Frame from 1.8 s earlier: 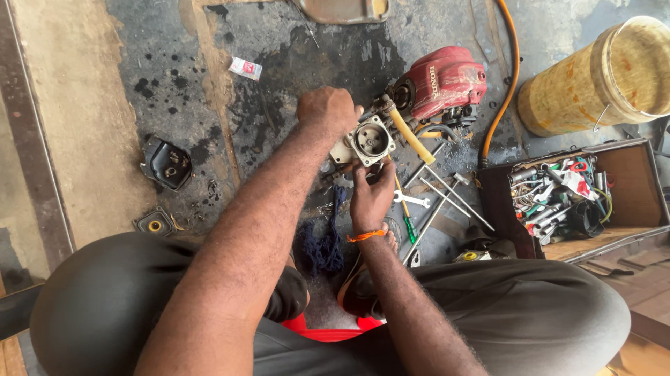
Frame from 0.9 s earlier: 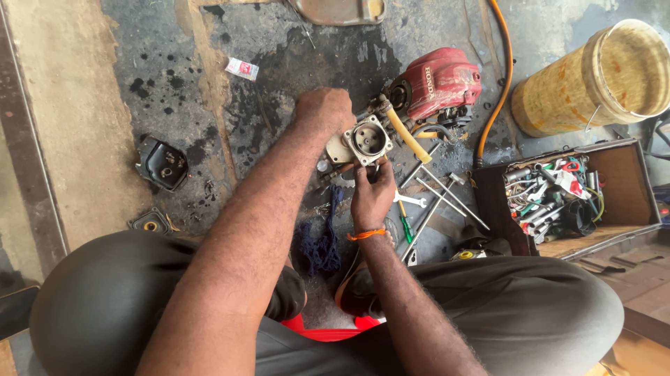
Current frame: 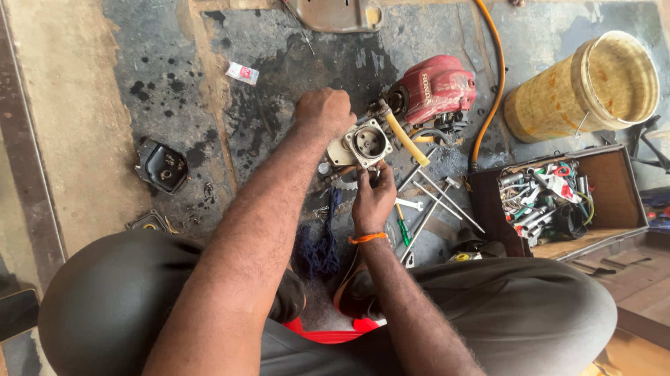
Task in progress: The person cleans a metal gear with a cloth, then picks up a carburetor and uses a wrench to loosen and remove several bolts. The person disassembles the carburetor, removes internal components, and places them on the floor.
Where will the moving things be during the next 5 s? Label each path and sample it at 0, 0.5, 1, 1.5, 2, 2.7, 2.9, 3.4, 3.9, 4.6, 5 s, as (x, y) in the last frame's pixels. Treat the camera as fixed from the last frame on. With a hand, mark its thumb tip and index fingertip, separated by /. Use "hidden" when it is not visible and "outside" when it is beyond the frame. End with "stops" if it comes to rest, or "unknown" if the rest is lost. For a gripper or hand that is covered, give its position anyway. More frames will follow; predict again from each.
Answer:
carburetor-like body with gear and yellow hose: (363, 151) (362, 153) (355, 156) (355, 156) (355, 156) (355, 156) (355, 156) (370, 145) (365, 148) (355, 155) (350, 156)
small steel combination wrench: hidden (394, 179) (428, 119) (386, 153) hidden hidden hidden (373, 180) (349, 185) (396, 154) hidden
handful of short bolts: hidden hidden (344, 131) (249, 134) (274, 146) (288, 153) hidden hidden hidden hidden hidden
left hand: (358, 116)/(335, 113) (360, 103)/(343, 109) (343, 90)/(357, 118) (267, 79)/(262, 125) (293, 100)/(287, 144) (308, 108)/(300, 149) (321, 119)/(314, 154) (357, 171)/(334, 127) (341, 168)/(340, 123) (340, 160)/(325, 122) (300, 148)/(276, 117)
right hand: (362, 167)/(368, 162) (384, 171)/(384, 173) (399, 122)/(402, 113) (368, 155)/(372, 145) (373, 158)/(376, 146) (374, 156)/(377, 144) (375, 151)/(374, 142) (375, 170)/(369, 170) (362, 161)/(353, 163) (377, 165)/(384, 162) (363, 160)/(374, 163)

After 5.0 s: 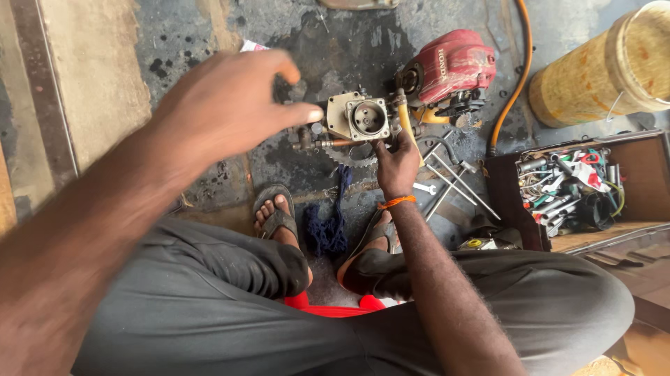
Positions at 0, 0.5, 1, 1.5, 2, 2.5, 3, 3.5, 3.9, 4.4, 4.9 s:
left hand: (304, 118)/(282, 88) (303, 106)/(274, 99) (301, 109)/(273, 100) (290, 61)/(294, 103) (233, 28)/(308, 102) (227, 26)/(303, 95) (225, 26)/(302, 95) (227, 27)/(301, 96) (225, 27)/(300, 95) (230, 31)/(304, 100) (232, 34)/(301, 101)
right hand: (374, 141)/(385, 144) (375, 142)/(381, 136) (373, 142)/(381, 131) (376, 142)/(382, 128) (379, 141)/(385, 130) (380, 141)/(387, 129) (379, 140)/(386, 128) (378, 141)/(388, 127) (378, 139)/(384, 131) (380, 144)/(386, 128) (376, 144)/(381, 134)

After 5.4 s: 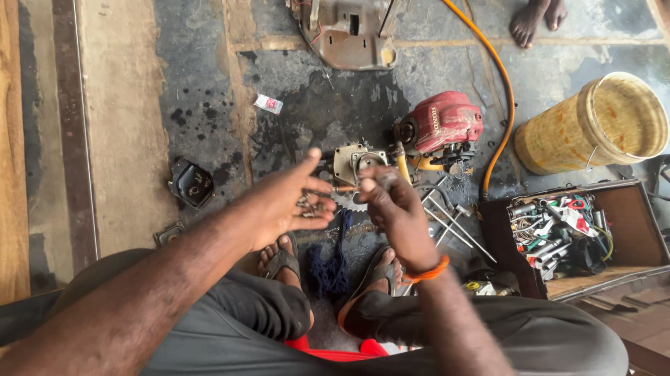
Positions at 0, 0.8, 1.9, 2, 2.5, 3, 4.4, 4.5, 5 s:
cream metal housing cover: (359, 164) (363, 167) (368, 156) (366, 156) (367, 154) stops
carburetor-like body with gear and yellow hose: (356, 178) (360, 180) (365, 174) (363, 177) (363, 172) stops
small steel combination wrench: (377, 184) (397, 153) (377, 200) (377, 196) (369, 198) (370, 194) (351, 194) (350, 192) (343, 184)
left hand: (312, 153)/(330, 195) (340, 176)/(334, 200) (361, 167)/(334, 178) (365, 185)/(335, 193) (346, 220)/(333, 217) (344, 221)/(328, 217) (327, 214)/(310, 205) stops
right hand: (377, 186)/(374, 180) (385, 165)/(379, 155) (391, 211)/(378, 210) (385, 206)/(374, 205) (372, 195)/(361, 197) (373, 183)/(362, 185) (362, 184)/(348, 188) (361, 184)/(347, 186) (355, 178)/(341, 177)

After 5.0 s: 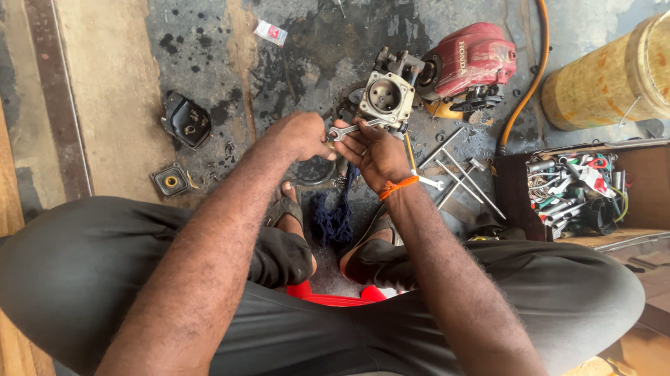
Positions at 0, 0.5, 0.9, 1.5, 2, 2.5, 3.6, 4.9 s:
small steel combination wrench: (353, 129) (452, 138) hidden hidden hidden hidden hidden hidden
left hand: (331, 161)/(317, 152) (338, 153)/(313, 147) (350, 104)/(319, 126) (340, 83)/(327, 125) (257, 32)/(326, 85) (252, 35)/(329, 86) stops
right hand: (366, 123)/(351, 121) (447, 129)/(446, 127) (382, 122)/(395, 119) (386, 128)/(396, 122) (384, 130)/(400, 125) (382, 131)/(396, 123) stops

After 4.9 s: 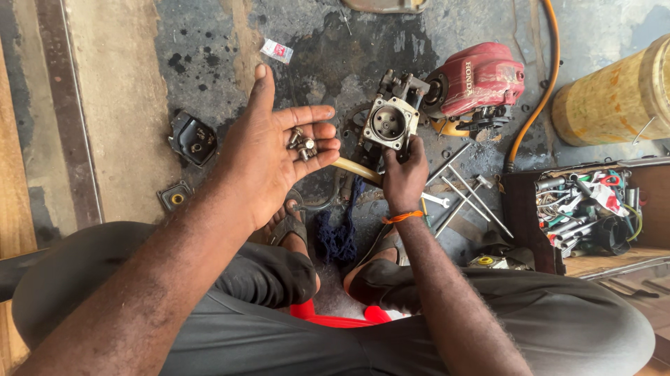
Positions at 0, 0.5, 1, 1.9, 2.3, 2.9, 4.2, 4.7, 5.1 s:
handful of short bolts: (303, 144) (301, 143) (303, 145) (326, 191) hidden hidden hidden hidden hidden
steel T-handle socket wrench: (472, 192) (472, 192) (472, 192) (472, 192) (472, 192) (465, 190) (442, 218) (446, 216) (451, 218)
left hand: (256, 72)/(329, 116) (254, 72)/(328, 114) (258, 71)/(331, 115) (333, 156)/(350, 160) (359, 119)/(376, 147) (370, 86)/(372, 98) (360, 151)/(378, 98) (359, 151)/(377, 98) (357, 147)/(375, 93)
right hand: (388, 149)/(398, 142) (388, 147)/(397, 138) (391, 151)/(401, 141) (437, 178)/(432, 182) (456, 207)/(462, 207) (464, 202)/(466, 200) (434, 232)/(418, 225) stops

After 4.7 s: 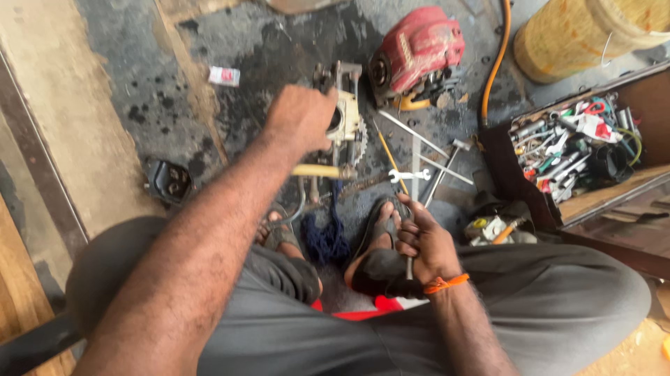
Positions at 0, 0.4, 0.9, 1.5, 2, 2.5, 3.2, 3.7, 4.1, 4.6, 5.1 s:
cream metal housing cover: (341, 117) (339, 114) (341, 114) (336, 111) (337, 113) (339, 113) (339, 112) (338, 112) (326, 90) (290, 62) (309, 76)
steel T-handle socket wrench: (415, 190) (419, 191) (416, 185) (427, 174) (422, 152) (416, 128) stops
single short bolt: hidden hidden hidden hidden hidden (361, 110) (363, 107) (362, 106) (390, 105) (437, 104) (388, 76)
left hand: (322, 149)/(325, 93) (320, 146)/(322, 89) (322, 144)/(322, 87) (318, 144)/(313, 90) (319, 146)/(318, 89) (320, 147)/(320, 94) (320, 146)/(321, 94) (319, 145)/(317, 99) (321, 121)/(309, 83) (284, 54)/(293, 80) (269, 58)/(302, 91)
right hand: (416, 206)/(400, 202) (416, 203)/(401, 200) (418, 202)/(401, 196) (426, 176)/(414, 179) (366, 123)/(370, 109) (363, 112)/(361, 111) (358, 106)/(356, 105) (359, 105)/(357, 102) (374, 110)/(372, 103) (450, 100)/(442, 96) (401, 98)/(391, 82)

